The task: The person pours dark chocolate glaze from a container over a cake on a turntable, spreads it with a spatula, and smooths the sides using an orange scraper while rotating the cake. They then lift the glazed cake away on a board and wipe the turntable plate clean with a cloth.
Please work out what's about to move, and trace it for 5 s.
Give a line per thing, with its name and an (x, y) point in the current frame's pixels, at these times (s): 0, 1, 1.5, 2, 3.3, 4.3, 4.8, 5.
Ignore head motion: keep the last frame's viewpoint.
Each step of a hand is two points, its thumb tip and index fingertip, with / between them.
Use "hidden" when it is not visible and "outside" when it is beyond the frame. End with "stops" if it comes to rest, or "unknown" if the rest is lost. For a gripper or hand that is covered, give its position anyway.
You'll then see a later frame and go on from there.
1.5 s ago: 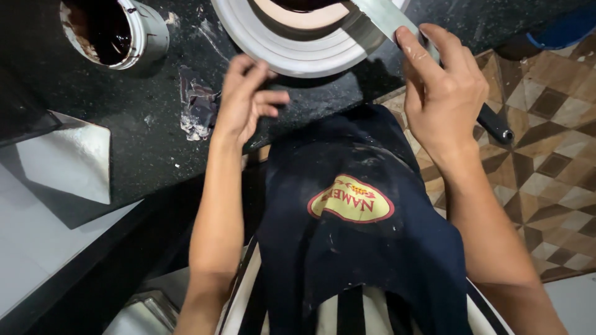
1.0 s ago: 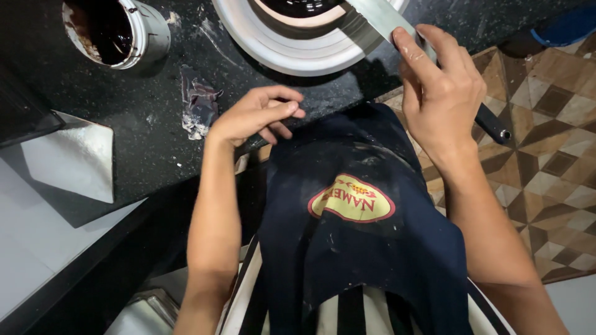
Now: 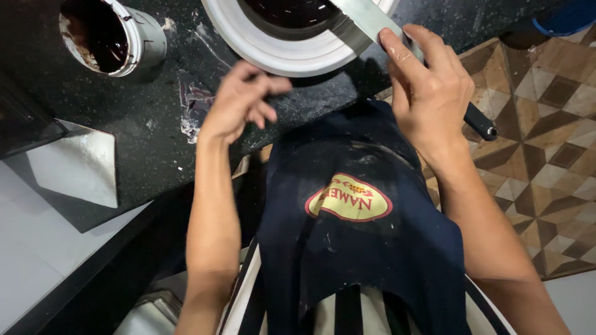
white cake turntable: (296, 33) (297, 35) (297, 36) (296, 36) outside stops
chocolate glazed cake: (291, 12) (291, 14) (290, 15) (290, 15) outside stops
long metal spatula with black handle: (386, 30) (382, 31) (380, 32) (386, 33) (249, 91) (71, 132) (206, 111) (245, 13)
left hand: (263, 75)/(262, 66) (262, 72)/(254, 57) (267, 83)/(263, 71) (287, 104)/(292, 104) (269, 83)/(266, 60) (190, 119)/(174, 104) (192, 119)/(178, 110) (195, 121)/(180, 113)
right hand: (398, 66)/(386, 39) (393, 70)/(382, 42) (392, 72)/(381, 42) (392, 72)/(381, 43) (323, 104)/(308, 78) (211, 111)/(189, 90) (280, 101)/(278, 85) (342, 80)/(340, 73)

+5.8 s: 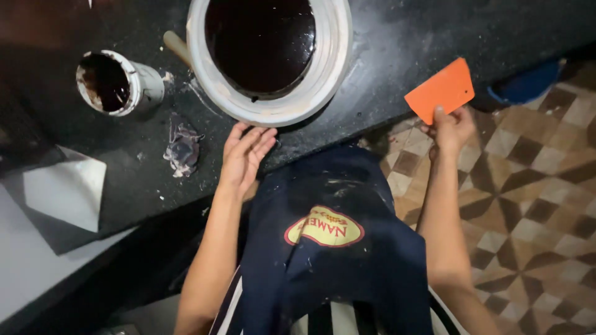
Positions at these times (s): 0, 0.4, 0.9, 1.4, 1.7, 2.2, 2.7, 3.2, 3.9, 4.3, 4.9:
white cake turntable: (270, 45) (271, 59) (266, 72) (265, 76) (261, 75) (271, 69) (275, 60) (273, 62) stops
chocolate glazed cake: (260, 39) (260, 52) (259, 62) (263, 66) (258, 64) (263, 58) (262, 43) (259, 44) (264, 44) (264, 46) (259, 46)
orange plastic scraper: (441, 90) (408, 70) (351, 65) (341, 70) (340, 72) (334, 72) (326, 58) (325, 60) (323, 61) stops
left hand: (253, 132)/(253, 119) (224, 111)/(225, 98) (240, 128)/(238, 111) (256, 136)/(263, 128) (238, 120)/(240, 120) (245, 124)/(253, 128) (244, 125)/(252, 125) (234, 113)/(238, 115) (251, 127)/(257, 128) (251, 129)/(257, 134) (237, 112)/(240, 115)
right hand: (440, 106)/(457, 104) (404, 96)/(403, 94) (348, 73)/(349, 58) (338, 75)/(340, 60) (335, 80)/(339, 62) (333, 87)/(339, 61) (333, 96)/(342, 68) (331, 96)/(339, 68) stops

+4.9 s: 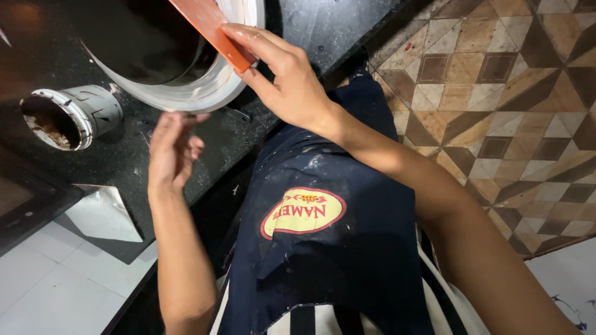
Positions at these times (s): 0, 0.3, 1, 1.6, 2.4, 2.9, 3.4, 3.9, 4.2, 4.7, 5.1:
left hand: (172, 112)/(182, 112) (161, 111)/(168, 109) (187, 116)/(200, 117) (174, 114)/(192, 116) (173, 112)/(175, 108) (179, 117)/(192, 115) (195, 124)/(207, 117) (177, 115)/(186, 112) (197, 123)/(208, 121) (196, 123)/(204, 118) (190, 118)/(204, 119)

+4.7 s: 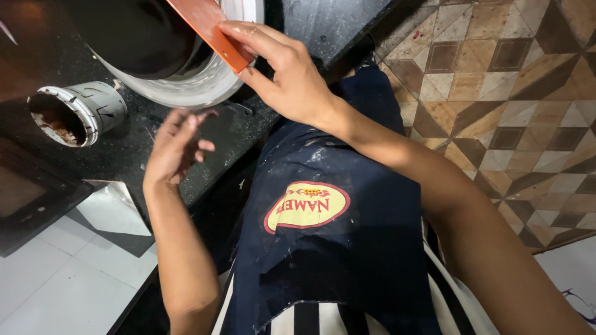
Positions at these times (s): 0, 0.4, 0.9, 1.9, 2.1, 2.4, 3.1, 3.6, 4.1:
white cake turntable: (177, 43) (178, 43) (176, 42) (165, 10) (156, 1) outside outside stops
chocolate glazed cake: (140, 31) (140, 31) (141, 30) (142, 12) (131, 2) outside outside stops
long metal spatula with black handle: (241, 108) (241, 108) (241, 108) (241, 108) (241, 108) (241, 108) (137, 155) (175, 191) (249, 201)
orange plastic scraper: (209, 26) (209, 26) (206, 27) hidden hidden outside outside stops
dark stained cloth: hidden hidden (163, 153) (163, 153) (163, 153) (163, 153) (152, 156) (181, 145) (165, 134)
left hand: (197, 119)/(204, 113) (191, 114)/(204, 114) (210, 124)/(226, 124) (234, 101)/(229, 93) (230, 89)/(225, 79) (212, 77)/(211, 67) (163, 157)/(136, 161) (191, 155)/(189, 143) (168, 138)/(159, 132)

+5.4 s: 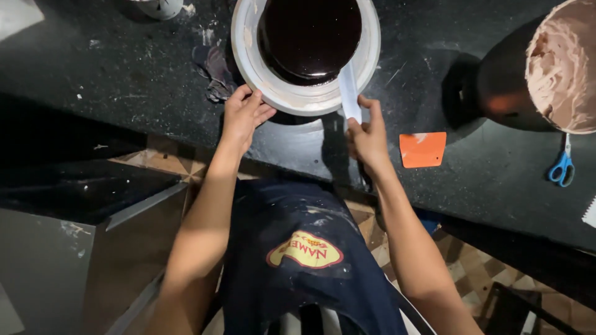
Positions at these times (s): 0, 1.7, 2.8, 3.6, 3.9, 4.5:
white cake turntable: (305, 45) (318, 48) stops
chocolate glazed cake: (310, 33) (332, 42) (332, 42) (332, 42) (333, 45) (339, 50)
square silver cake board: hidden outside (182, 160) (256, 175) (268, 167) (268, 168)
left hand: (257, 91)/(263, 88) outside (119, 165)/(139, 154) (205, 172)/(222, 163) (218, 159)/(240, 150) (218, 161)/(239, 153)
right hand: (350, 119)/(359, 97) (295, 98)/(291, 77) (342, 115)/(345, 123) (347, 114)/(349, 119) (345, 116)/(348, 121) (349, 118)/(353, 122)

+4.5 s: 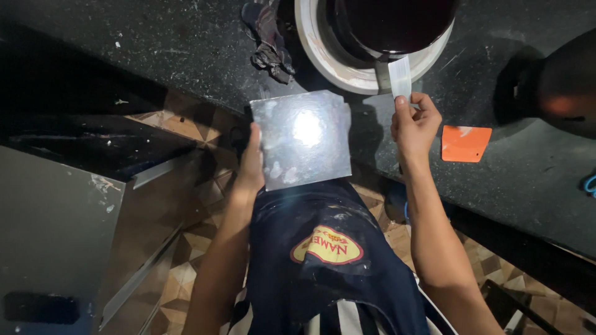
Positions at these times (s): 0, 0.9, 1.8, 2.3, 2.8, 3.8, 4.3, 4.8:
chocolate glazed cake: (396, 20) (324, 52) (300, 72) (292, 55) (230, 61) (177, 70) (83, 78) (114, 43)
long metal spatula with black handle: (401, 86) (344, 143) (330, 144) (314, 137) (271, 127) (220, 117) (84, 91) (93, 72)
square silver cake board: (302, 140) (263, 100) (258, 106) (227, 73) (104, 73) (87, 61) (118, 82) (126, 51)
left hand: (254, 125)/(272, 120) (190, 95)/(219, 67) (188, 103)/(214, 75) (176, 107)/(197, 85) (86, 118)/(119, 123) (44, 90)/(72, 75) (63, 112)/(78, 98) (66, 72)/(86, 58)
right hand: (400, 96)/(402, 101) (347, 153)/(349, 153) (334, 154)/(338, 154) (314, 141)/(318, 137) (267, 125)/(270, 125) (220, 125)/(227, 111) (109, 136)/(90, 80) (119, 110)/(95, 62)

